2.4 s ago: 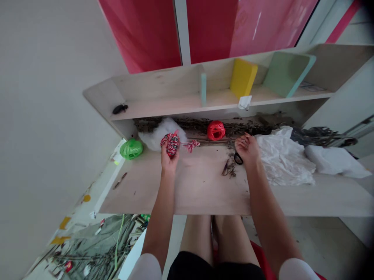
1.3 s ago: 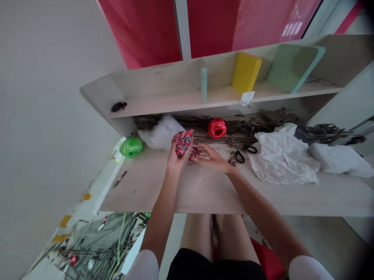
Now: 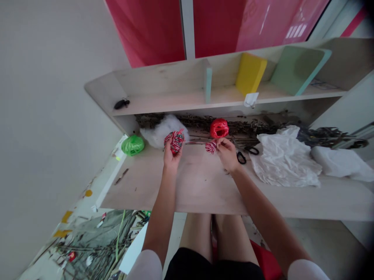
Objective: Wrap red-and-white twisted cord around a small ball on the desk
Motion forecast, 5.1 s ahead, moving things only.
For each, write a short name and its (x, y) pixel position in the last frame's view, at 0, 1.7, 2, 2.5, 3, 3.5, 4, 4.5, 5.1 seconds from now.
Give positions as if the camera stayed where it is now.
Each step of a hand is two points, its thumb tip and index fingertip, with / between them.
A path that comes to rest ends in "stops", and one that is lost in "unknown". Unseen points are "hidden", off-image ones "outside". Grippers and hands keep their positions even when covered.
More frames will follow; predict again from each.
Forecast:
small cord-wrapped ball: (175, 142) hidden (199, 148) (202, 147) (197, 145) (194, 144) (203, 150) (209, 151) (197, 149)
red-and-white twisted cord bundle: (211, 147) (224, 138) (219, 138) (215, 139) (223, 134) (223, 132) (217, 137) (219, 139) (214, 145)
right hand: (216, 145)/(219, 146) (226, 141)/(229, 140) (222, 142)/(225, 140) (215, 144)/(220, 144) (222, 139)/(227, 138) (223, 139)/(227, 137) (215, 143)/(219, 140) (216, 144)/(221, 138) (212, 144)/(215, 142)

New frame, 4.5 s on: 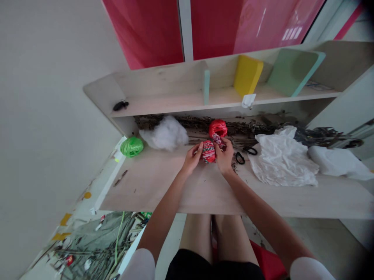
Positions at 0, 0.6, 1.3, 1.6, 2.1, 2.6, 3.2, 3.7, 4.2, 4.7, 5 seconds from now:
small cord-wrapped ball: (208, 152) (196, 150) (194, 149) (194, 149) (193, 148) (191, 148) (185, 145) (182, 145) (183, 145) (185, 146) (195, 149)
red-and-white twisted cord bundle: (218, 140) (212, 145) (210, 148) (210, 148) (208, 147) (206, 148) (199, 142) (196, 142) (197, 145) (198, 148) (203, 157)
left hand: (206, 146)/(207, 145) (203, 148)/(198, 143) (202, 146)/(195, 141) (201, 146)/(195, 140) (199, 145)/(193, 140) (199, 145)/(192, 140) (191, 141)/(185, 138) (187, 140)/(181, 137) (188, 140)/(182, 138) (192, 143)/(185, 139) (203, 150)/(197, 143)
right hand: (214, 145)/(219, 139) (210, 145)/(213, 142) (211, 147)/(211, 145) (210, 146)/(211, 144) (209, 148)/(212, 142) (205, 152)/(208, 148) (202, 152)/(204, 151) (216, 144)/(215, 149) (227, 135)/(228, 141) (229, 134)/(229, 141) (225, 136)/(224, 142)

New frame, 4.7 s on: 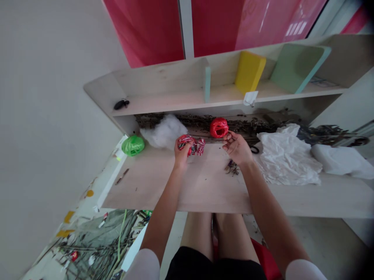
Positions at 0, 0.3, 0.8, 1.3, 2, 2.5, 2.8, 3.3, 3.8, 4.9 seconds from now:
small cord-wrapped ball: (186, 145) (196, 148) (203, 153) (198, 151) (195, 148) (196, 150) (199, 151) (200, 151) (193, 148) (197, 149)
red-and-white twisted cord bundle: (199, 147) (204, 156) (214, 160) (212, 154) (203, 158) (208, 156) (213, 155) (213, 153) (205, 152) (210, 151)
left hand: (193, 141)/(186, 137) (204, 148)/(198, 141) (211, 155)/(208, 145) (205, 151)/(202, 143) (201, 149)/(197, 140) (203, 152)/(199, 142) (207, 154)/(203, 143) (208, 154)/(204, 144) (200, 147)/(195, 140) (206, 149)/(200, 142)
right hand: (231, 132)/(230, 139) (226, 134)/(225, 140) (227, 132)/(227, 136) (235, 130)/(234, 135) (213, 152)/(216, 160) (223, 140)/(227, 152) (224, 136)/(231, 147) (218, 140)/(224, 146) (210, 148)/(213, 151) (210, 145)/(218, 150)

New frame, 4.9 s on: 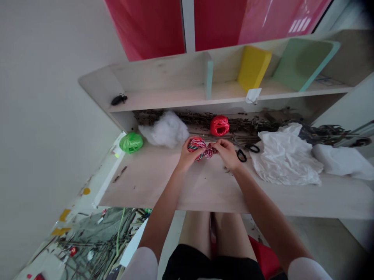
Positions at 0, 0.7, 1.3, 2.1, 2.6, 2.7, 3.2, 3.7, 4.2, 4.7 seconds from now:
small cord-wrapped ball: (197, 147) (200, 149) (198, 147) (201, 148) (199, 146) (199, 146) (196, 147) (193, 146) (192, 145) (188, 144)
red-and-white twisted cord bundle: (210, 150) (215, 142) (215, 141) (213, 138) (211, 148) (212, 149) (205, 155) (205, 152) (207, 157) (204, 159)
left hand: (206, 148)/(200, 140) (208, 148)/(203, 141) (207, 147)/(199, 139) (208, 153)/(204, 138) (208, 151)/(202, 139) (208, 151)/(203, 140) (204, 147)/(199, 140) (201, 145)/(195, 139) (199, 146)/(193, 139) (195, 142)/(190, 138)
right hand: (211, 143)/(218, 149) (217, 140)/(221, 149) (221, 141)/(222, 147) (220, 140)/(220, 145) (215, 140)/(216, 143) (214, 140)/(216, 143) (219, 142)/(220, 140) (206, 155)/(202, 151) (209, 156)/(204, 158) (204, 157)/(204, 159)

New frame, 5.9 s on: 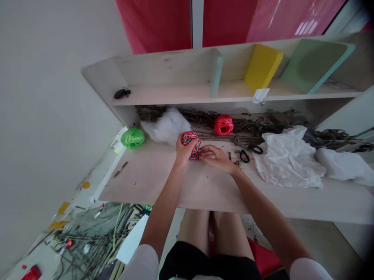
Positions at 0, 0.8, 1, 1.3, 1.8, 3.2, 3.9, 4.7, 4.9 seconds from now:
small cord-wrapped ball: (191, 143) (184, 140) (184, 140) (187, 141) (188, 142) (191, 143) (191, 143) (195, 146) (195, 146)
red-and-white twisted cord bundle: (199, 154) (200, 153) (205, 150) (206, 148) (215, 148) (203, 148) (200, 153) (212, 143) (209, 144)
left hand: (198, 139)/(191, 135) (189, 135)/(182, 133) (190, 136)/(183, 133) (193, 137)/(187, 134) (195, 138)/(189, 135) (197, 140)/(192, 135) (197, 139)/(192, 136) (199, 141)/(198, 139) (195, 140)/(196, 138)
right hand: (201, 158)/(200, 153) (207, 153)/(205, 154) (211, 148)/(209, 146) (213, 144)/(212, 143) (220, 139)/(220, 140) (226, 142)/(228, 138) (203, 154)/(200, 151) (210, 147)/(216, 144) (210, 147)/(215, 143)

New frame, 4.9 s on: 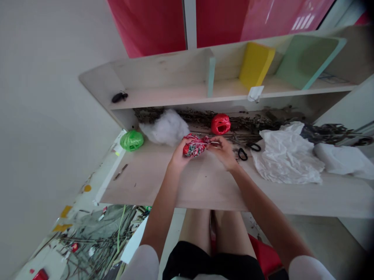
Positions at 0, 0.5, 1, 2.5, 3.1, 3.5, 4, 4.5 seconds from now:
small cord-wrapped ball: (192, 146) (191, 146) (192, 145) (194, 147) (195, 147) (189, 144) (190, 144) (200, 151)
red-and-white twisted cord bundle: (206, 143) (205, 143) (205, 143) (208, 144) (209, 144) (210, 142) (218, 137) (215, 143)
left hand: (191, 140)/(193, 138) (190, 139)/(191, 138) (190, 140)/(193, 138) (193, 142)/(195, 140) (194, 143)/(197, 140) (185, 138)/(187, 136) (190, 140)/(191, 139) (199, 148)/(201, 145)
right hand: (207, 147)/(212, 142) (207, 145)/(209, 142) (209, 147)/(209, 142) (212, 148)/(209, 144) (209, 147)/(209, 144) (220, 142)/(222, 138) (228, 133)/(228, 135) (218, 137)/(218, 139)

